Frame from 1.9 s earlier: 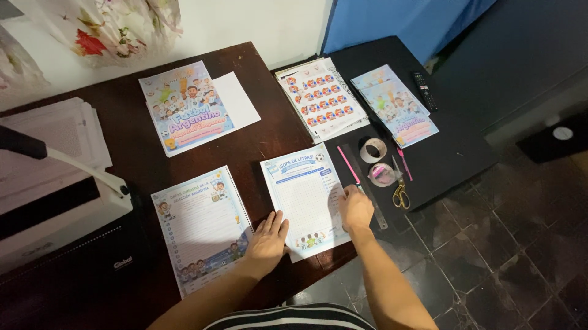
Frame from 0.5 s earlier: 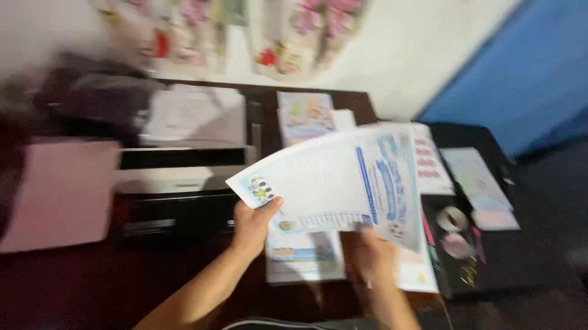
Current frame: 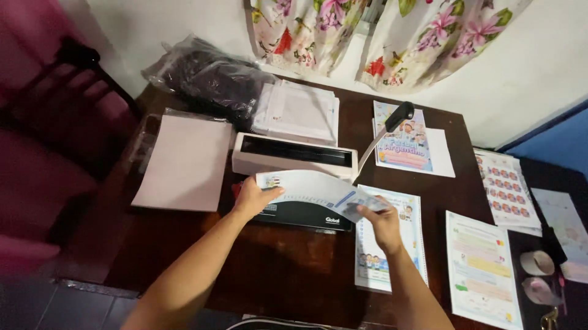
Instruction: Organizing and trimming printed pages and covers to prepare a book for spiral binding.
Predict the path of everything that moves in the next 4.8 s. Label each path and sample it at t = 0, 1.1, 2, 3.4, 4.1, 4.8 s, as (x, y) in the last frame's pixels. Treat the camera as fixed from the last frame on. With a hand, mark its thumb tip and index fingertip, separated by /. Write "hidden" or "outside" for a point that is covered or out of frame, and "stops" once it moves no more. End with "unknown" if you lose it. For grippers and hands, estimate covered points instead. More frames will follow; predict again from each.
word search and footballer picture pages: (317, 191) (304, 213) (290, 210) (293, 208) (293, 212) (387, 237)
binding machine lever with black grip: (395, 121) (395, 121) (395, 121) (363, 244) (394, 124) (394, 124)
left hand: (283, 191)/(280, 180) (269, 218)/(253, 194) (285, 228)/(287, 207) (275, 227)/(288, 209) (271, 236)/(286, 219) (360, 240)/(352, 230)
right hand: (360, 208)/(360, 201) (343, 226)/(356, 212) (326, 225)/(343, 208) (340, 273)/(347, 252) (432, 176)/(437, 166) (425, 264)/(424, 257)

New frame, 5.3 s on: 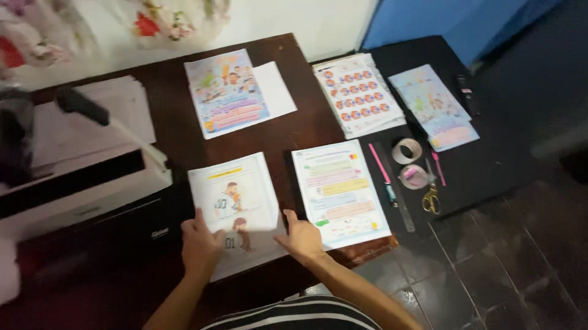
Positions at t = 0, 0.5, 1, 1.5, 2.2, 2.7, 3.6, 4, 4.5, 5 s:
colored text and flag circle pages: (341, 193) (337, 195) (337, 193) (339, 184) (109, 210) (107, 222) (133, 244) (117, 241) (105, 246) (95, 252)
binding machine lever with black grip: (88, 109) (88, 109) (88, 109) (88, 109) (88, 109) (88, 109) (88, 109) (88, 109) (88, 109) (102, 132)
left hand: (223, 232)/(199, 208) (303, 242)/(320, 223) (305, 245)/(321, 222) (305, 237)/(301, 215) (54, 243)/(49, 227) (45, 245)/(37, 235) (90, 285)/(76, 269) (81, 291)/(49, 273) (92, 279)/(90, 254) (89, 281)/(91, 255)
right hand: (283, 232)/(293, 209) (362, 198)/(380, 191) (365, 199)/(376, 195) (364, 196)/(370, 193) (210, 222)/(209, 206) (156, 219)/(156, 211) (186, 239)/(204, 213) (183, 231)/(197, 208) (164, 230)/(182, 205) (64, 99)/(89, 119)

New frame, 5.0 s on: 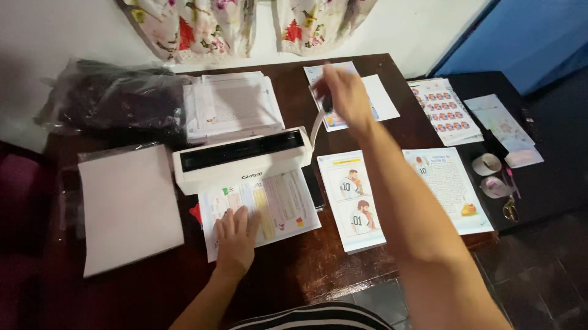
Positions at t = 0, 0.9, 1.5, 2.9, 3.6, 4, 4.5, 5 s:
colored text and flag circle pages: (260, 211) (259, 214) (262, 213) (260, 206) (269, 221) (306, 189) (290, 218) (350, 208)
binding machine lever with black grip: (327, 104) (343, 195) (342, 227) (328, 85) stops
left hand: (250, 236)/(256, 213) (248, 237)/(254, 214) (250, 234)/(256, 211) (256, 244)/(258, 227) (266, 246)/(261, 232) (260, 219)/(258, 219) (265, 234)/(262, 222) (325, 226)/(311, 201)
right hand: (329, 73)/(321, 93) (342, 220)/(335, 207) (337, 252)/(335, 233) (371, 169)/(370, 161) (360, 217)/(363, 200) (345, 219)/(348, 190) (315, 233)/(314, 221) (375, 223)/(386, 204)

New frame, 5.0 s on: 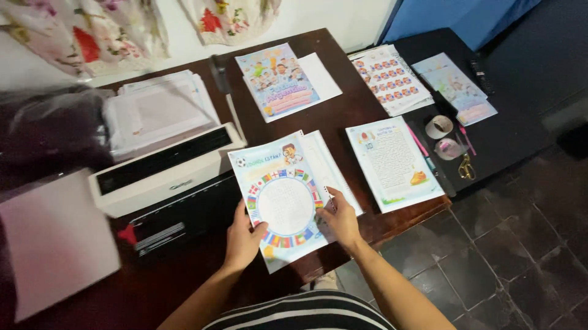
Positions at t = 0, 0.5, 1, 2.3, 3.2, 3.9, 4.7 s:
colored text and flag circle pages: (283, 202) (309, 185) (313, 183) (309, 185) stops
maze activity pages: (393, 163) (393, 163) (393, 163) (390, 164) (412, 126) (184, 203) (207, 201)
left hand: (264, 223)/(247, 200) (290, 206)/(269, 183) (310, 210)/(298, 184) (373, 206)/(382, 190) (361, 186)/(350, 180) (146, 227)/(140, 222) (171, 238)/(163, 230)
right hand: (318, 210)/(328, 189) (344, 192)/(346, 172) (381, 177)/(387, 165) (415, 169)/(425, 163) (435, 148)/(438, 146) (261, 190)/(261, 181) (252, 206)/(254, 191)

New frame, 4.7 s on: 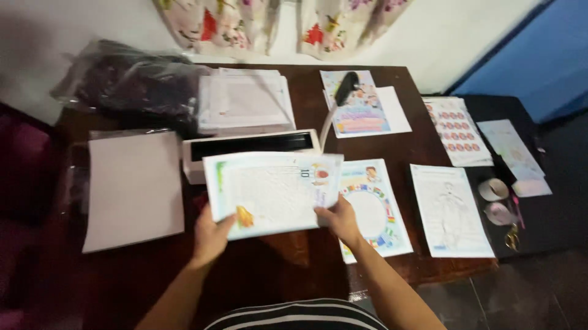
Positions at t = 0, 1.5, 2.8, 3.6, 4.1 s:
maze activity pages: (274, 192) (262, 208) (264, 210) (264, 207) (331, 211)
binding machine lever with black grip: (345, 92) (345, 92) (338, 207) (348, 86) (352, 90)
left hand: (235, 217)/(229, 207) (258, 228)/(265, 207) (268, 238)/(268, 211) (266, 237)/(267, 208) (307, 226)/(306, 218)
right hand: (317, 210)/(320, 197) (302, 209)/(314, 191) (337, 217)/(344, 194) (336, 98)/(358, 61) (459, 244)/(468, 233)

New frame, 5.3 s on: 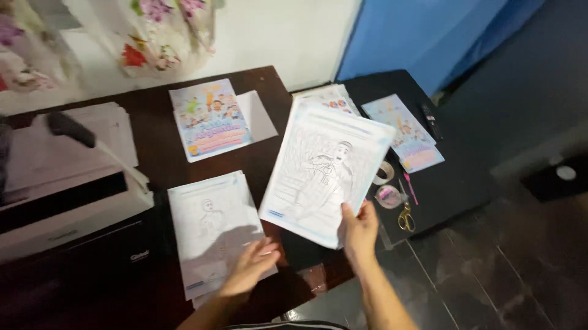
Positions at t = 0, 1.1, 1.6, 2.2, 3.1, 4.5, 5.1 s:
footballer coloring pages: (323, 174) (121, 239) (122, 276) (102, 265) (90, 270) (90, 269) (173, 246)
binding machine lever with black grip: (75, 132) (75, 132) (75, 132) (75, 132) (152, 147) (103, 130) (104, 132)
left hand: (271, 251)/(266, 240) (56, 270)/(52, 261) (67, 322)/(53, 304) (78, 323)/(56, 287) (86, 299)/(81, 270) (88, 302)/(92, 268) (131, 270)/(131, 258)
right hand: (341, 208)/(345, 204) (161, 241)/(165, 236) (170, 269)/(190, 241) (150, 258)/(169, 234) (152, 151)/(164, 154) (77, 123)/(80, 96) (247, 267)/(252, 253)

